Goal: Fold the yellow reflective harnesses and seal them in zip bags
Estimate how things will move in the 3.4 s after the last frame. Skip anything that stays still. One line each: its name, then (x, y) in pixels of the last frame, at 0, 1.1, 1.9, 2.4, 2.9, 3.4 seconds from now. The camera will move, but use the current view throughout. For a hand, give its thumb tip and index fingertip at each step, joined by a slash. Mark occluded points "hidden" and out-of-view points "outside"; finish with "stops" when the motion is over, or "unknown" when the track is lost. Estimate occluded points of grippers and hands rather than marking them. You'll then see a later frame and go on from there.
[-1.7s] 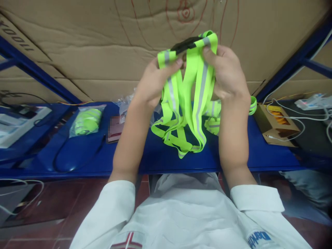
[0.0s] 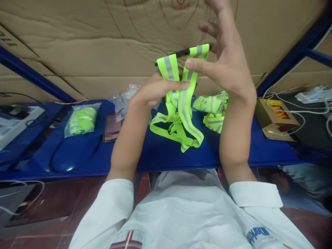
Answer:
yellow reflective harness: (180, 97) (174, 93) (179, 90) (182, 80) (178, 90) (190, 68)
left hand: (193, 83)/(191, 72) (190, 91)/(190, 84) (195, 91)/(193, 81) (196, 81)/(196, 77) (190, 92)/(191, 87) (198, 84)/(197, 83)
right hand: (186, 56)/(184, 25) (178, 61)/(173, 53) (176, 80)/(183, 77) (184, 33)/(195, 41) (175, 75)/(174, 57) unknown

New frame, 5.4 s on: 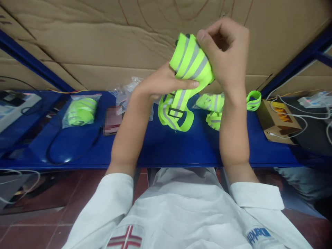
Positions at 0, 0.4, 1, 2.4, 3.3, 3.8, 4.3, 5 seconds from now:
yellow reflective harness: (186, 77) (184, 79) (186, 84) (229, 44) (212, 62) (226, 51) (201, 66) (194, 71)
left hand: (200, 87)/(200, 72) (200, 90)/(200, 82) (200, 94)/(201, 88) (204, 73)/(202, 47) (209, 87)/(212, 62) (201, 65)/(203, 42) (203, 93)/(205, 79) (199, 93)/(199, 79)
right hand: (200, 37)/(202, 45) (181, 65)/(189, 63) (184, 79)/(191, 75) (245, 21)/(242, 29) (219, 35)/(213, 52) (234, 33)/(228, 36) (202, 49)/(210, 61) unknown

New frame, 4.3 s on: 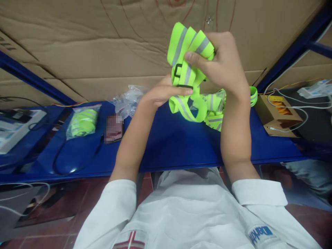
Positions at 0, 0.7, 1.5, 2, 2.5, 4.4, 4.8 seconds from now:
yellow reflective harness: (189, 69) (184, 74) (180, 59) (183, 50) (193, 37) (178, 38) (199, 38)
left hand: (194, 94)/(196, 81) (190, 95)/(189, 81) (186, 79)/(186, 73) (185, 78)/(172, 41) (210, 83)/(184, 30) (160, 51)/(158, 19) (156, 72)/(166, 52)

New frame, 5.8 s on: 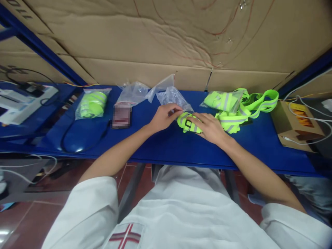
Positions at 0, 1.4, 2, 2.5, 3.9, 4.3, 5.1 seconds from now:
yellow reflective harness: (190, 123) hidden (199, 136) (198, 125) (193, 128) (191, 130) (191, 138)
clear plastic zip bag: (177, 104) (176, 125) (165, 134) (166, 136) (166, 136) (169, 138) (165, 142)
left hand: (183, 111)/(182, 112) (182, 143)/(189, 108) (177, 139)/(185, 128) (180, 143)/(189, 126) (183, 142)/(191, 119) (189, 139)/(191, 114) (181, 139)/(189, 132)

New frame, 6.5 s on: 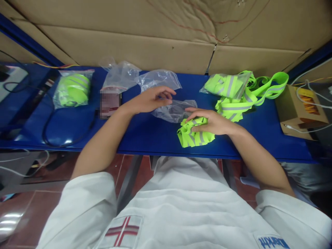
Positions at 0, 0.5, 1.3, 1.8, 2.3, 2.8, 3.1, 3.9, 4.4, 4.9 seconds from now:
yellow reflective harness: (196, 132) (203, 141) (201, 141) (201, 140) (200, 139) (200, 139) (202, 137) (206, 110) (197, 117) (195, 121)
clear plastic zip bag: (175, 111) (174, 115) (186, 110) (185, 106) (183, 108) (182, 104) (186, 104) (169, 118) (165, 121) (164, 122)
left hand: (173, 106)/(175, 98) (168, 100)/(167, 105) (173, 111)/(177, 101) (167, 107)/(164, 103) (167, 108)/(163, 108) (158, 94)/(152, 97) (181, 103)/(178, 90) (195, 131)/(191, 92) (191, 135)/(194, 98) (191, 137)/(196, 101)
right hand: (191, 133)/(187, 124) (199, 143)/(190, 135) (196, 139)/(188, 131) (195, 138)/(189, 129) (194, 137)/(188, 128) (194, 137)/(189, 129) (199, 134)/(193, 124) (205, 105)/(208, 96) (196, 112)/(197, 103) (193, 110)/(190, 111)

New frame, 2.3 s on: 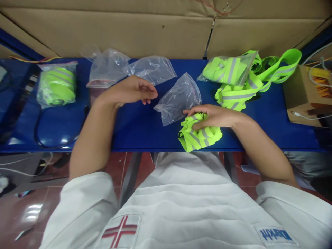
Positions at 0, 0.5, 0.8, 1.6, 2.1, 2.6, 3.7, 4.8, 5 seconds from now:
yellow reflective harness: (199, 133) (198, 133) (201, 131) (205, 100) (194, 108) (193, 113) (191, 120) (192, 113) (190, 109)
clear plastic zip bag: (179, 100) (178, 95) (182, 94) (164, 111) (160, 115) stops
left hand: (161, 100)/(157, 101) (151, 85)/(144, 88) (175, 94)/(172, 78) (193, 124)/(187, 80) (190, 128)/(190, 87) (190, 130)/(193, 90) (184, 124)/(198, 88) unknown
right hand: (192, 131)/(186, 121) (192, 131)/(187, 122) (197, 128)/(190, 116) (203, 94)/(207, 83) (193, 102)/(194, 93) (189, 101)/(187, 103) (187, 105)/(186, 108) (194, 107)/(194, 99) (190, 108)/(193, 97)

